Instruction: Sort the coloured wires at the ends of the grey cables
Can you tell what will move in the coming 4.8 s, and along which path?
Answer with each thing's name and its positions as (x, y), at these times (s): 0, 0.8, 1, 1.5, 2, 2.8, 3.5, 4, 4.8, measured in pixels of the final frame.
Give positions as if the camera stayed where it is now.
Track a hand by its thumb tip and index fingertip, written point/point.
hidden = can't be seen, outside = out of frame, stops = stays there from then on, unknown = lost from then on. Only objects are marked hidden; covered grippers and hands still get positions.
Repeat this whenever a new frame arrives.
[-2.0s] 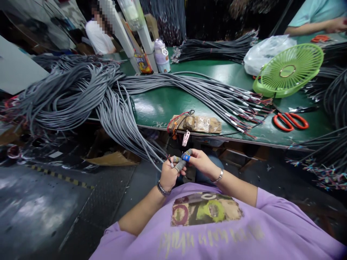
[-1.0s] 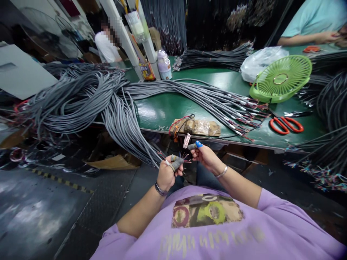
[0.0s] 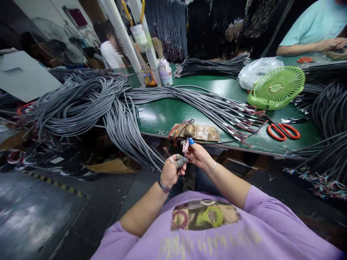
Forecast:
left hand: (186, 159)/(183, 162) (185, 157)/(183, 162) (186, 157)/(184, 161) (186, 157)/(184, 162) (184, 159)/(183, 163) (184, 159)/(183, 164) (183, 161)/(182, 164) (183, 166)/(182, 170) (183, 168)/(181, 172)
right hand: (189, 137)/(184, 143) (191, 139)/(185, 147) (190, 137)/(183, 146) (192, 136)/(183, 144) (189, 140)/(183, 146) (192, 137)/(184, 146) (183, 155)/(184, 157) (184, 164)/(184, 163) (184, 162)/(183, 164)

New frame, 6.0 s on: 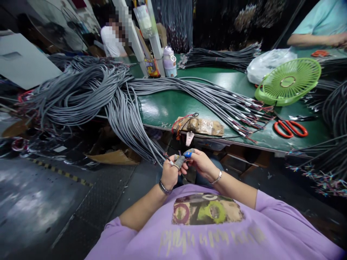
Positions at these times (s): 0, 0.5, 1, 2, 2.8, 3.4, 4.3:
left hand: (184, 157)/(184, 163) (184, 147)/(184, 153) (187, 146)/(186, 152) (191, 161)/(190, 166) (190, 162)/(188, 166) (183, 157)/(183, 160) (186, 149)/(187, 151)
right hand: (186, 154)/(188, 156) (191, 132)/(186, 140) (196, 130)/(184, 139) (189, 152)/(190, 156) (186, 156)/(190, 159) (185, 158)/(189, 160) (193, 133)/(189, 142)

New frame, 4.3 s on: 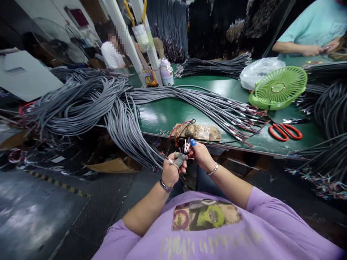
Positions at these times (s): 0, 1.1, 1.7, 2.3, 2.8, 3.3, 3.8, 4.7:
left hand: (184, 156)/(185, 158) (183, 159)/(183, 162) (185, 157)/(185, 162) (186, 166)/(185, 170) (184, 162)/(184, 167) (186, 155)/(186, 160) (188, 156)/(186, 162) (188, 168)/(187, 172)
right hand: (191, 140)/(188, 148) (190, 140)/(184, 145) (190, 139)/(185, 145) (184, 161)/(185, 162) (194, 145)/(191, 153) (189, 140)/(188, 148) (192, 136)/(185, 145) (186, 160)/(186, 162)

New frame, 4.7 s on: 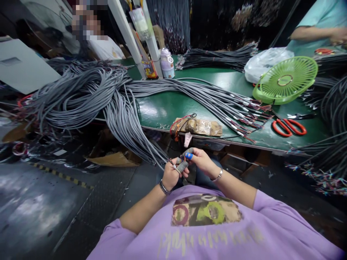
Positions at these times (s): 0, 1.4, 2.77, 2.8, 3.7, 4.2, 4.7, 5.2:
left hand: (187, 163)/(186, 167) (185, 153)/(185, 157) (186, 156)/(186, 161) (185, 156)/(185, 161) (186, 150)/(185, 155) (187, 151)/(186, 156) (183, 152)/(184, 156) (184, 149)/(184, 154)
right hand: (186, 155)/(186, 156) (189, 134)/(183, 141) (185, 152)/(188, 154) (185, 152)/(188, 154) (192, 133)/(186, 142) stops

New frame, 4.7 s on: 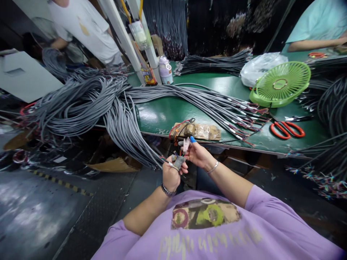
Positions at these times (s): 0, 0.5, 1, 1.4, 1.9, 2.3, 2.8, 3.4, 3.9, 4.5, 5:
left hand: (182, 157)/(183, 161) (184, 155)/(183, 159) (184, 159)/(184, 162) (191, 167)/(189, 172) (188, 165)/(187, 171) (183, 156)/(183, 159) (185, 154)/(184, 158) (184, 161)/(184, 165) (186, 164)/(186, 167) (181, 159)/(182, 162) (185, 155)/(184, 158)
right hand: (191, 137)/(182, 144) (190, 136)/(185, 145) (189, 143)/(184, 153) (183, 162)/(186, 163) (186, 158)/(190, 160) (190, 139)/(185, 147) (191, 135)/(184, 144) (186, 161)/(188, 161) (184, 160)/(186, 162) (192, 146)/(188, 154) (189, 140)/(188, 147)

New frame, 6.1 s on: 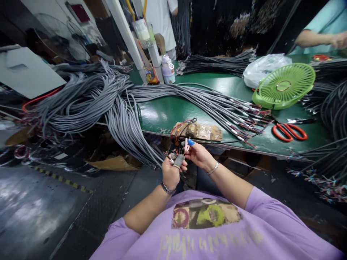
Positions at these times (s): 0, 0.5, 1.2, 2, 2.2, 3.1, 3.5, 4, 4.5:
left hand: (182, 156)/(181, 158) (186, 154)/(182, 155) (185, 157)/(183, 159) (184, 153)/(182, 155) (185, 153)/(183, 155) (183, 161)/(186, 162) (189, 173)/(188, 170) (183, 165)/(184, 170) (189, 170)/(187, 172)
right hand: (189, 138)/(183, 143) (192, 138)/(185, 145) (194, 138)/(186, 146) (193, 138)/(185, 146) (193, 137)/(184, 145) (191, 155)/(190, 156) (185, 166)/(186, 165) stops

